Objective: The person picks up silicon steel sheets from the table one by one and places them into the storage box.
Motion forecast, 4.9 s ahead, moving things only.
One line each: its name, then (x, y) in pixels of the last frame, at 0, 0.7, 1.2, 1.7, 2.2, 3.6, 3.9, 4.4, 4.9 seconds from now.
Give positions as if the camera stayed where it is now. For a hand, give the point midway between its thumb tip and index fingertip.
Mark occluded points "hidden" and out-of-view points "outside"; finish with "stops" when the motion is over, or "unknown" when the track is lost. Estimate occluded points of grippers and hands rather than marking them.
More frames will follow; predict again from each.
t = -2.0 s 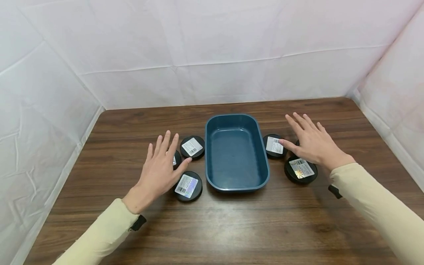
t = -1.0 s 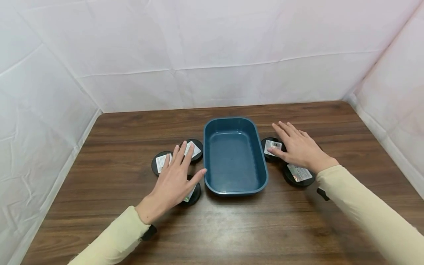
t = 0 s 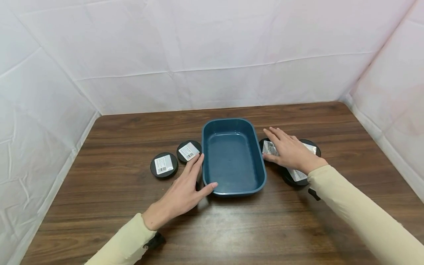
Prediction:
black round disc with white label: (270, 150) (270, 150) (270, 150) (269, 149) (268, 148) (271, 145) (272, 144) (273, 142) (272, 139)

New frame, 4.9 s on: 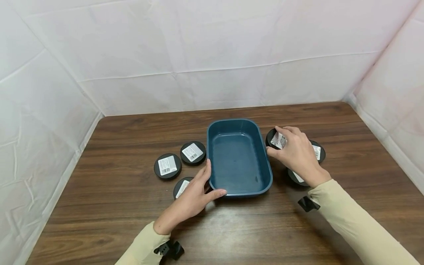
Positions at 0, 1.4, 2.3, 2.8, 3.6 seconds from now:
black round disc with white label: (277, 140) (258, 138) (248, 138) (245, 137) (240, 136)
right hand: (272, 137) (254, 135) (243, 137) (240, 137) (236, 136)

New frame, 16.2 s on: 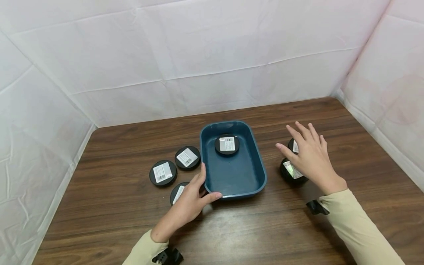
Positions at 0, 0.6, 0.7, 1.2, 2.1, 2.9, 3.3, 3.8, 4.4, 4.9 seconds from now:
right hand: (281, 135) (288, 135) (288, 134) (288, 134) (289, 136) (287, 138) (288, 139) stops

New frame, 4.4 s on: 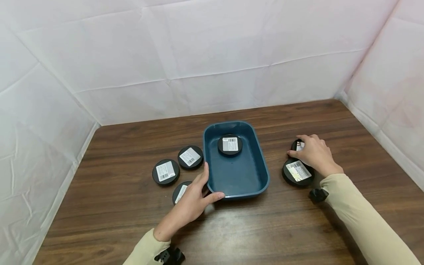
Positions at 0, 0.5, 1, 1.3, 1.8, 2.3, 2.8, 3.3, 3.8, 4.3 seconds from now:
black round disc with white label: (301, 146) (302, 145) (301, 144) (301, 144) (298, 146) (295, 152) (293, 154) (290, 156) stops
right hand: (292, 144) (293, 142) (291, 140) (291, 141) (288, 143) (285, 148) (283, 150) (280, 151) stops

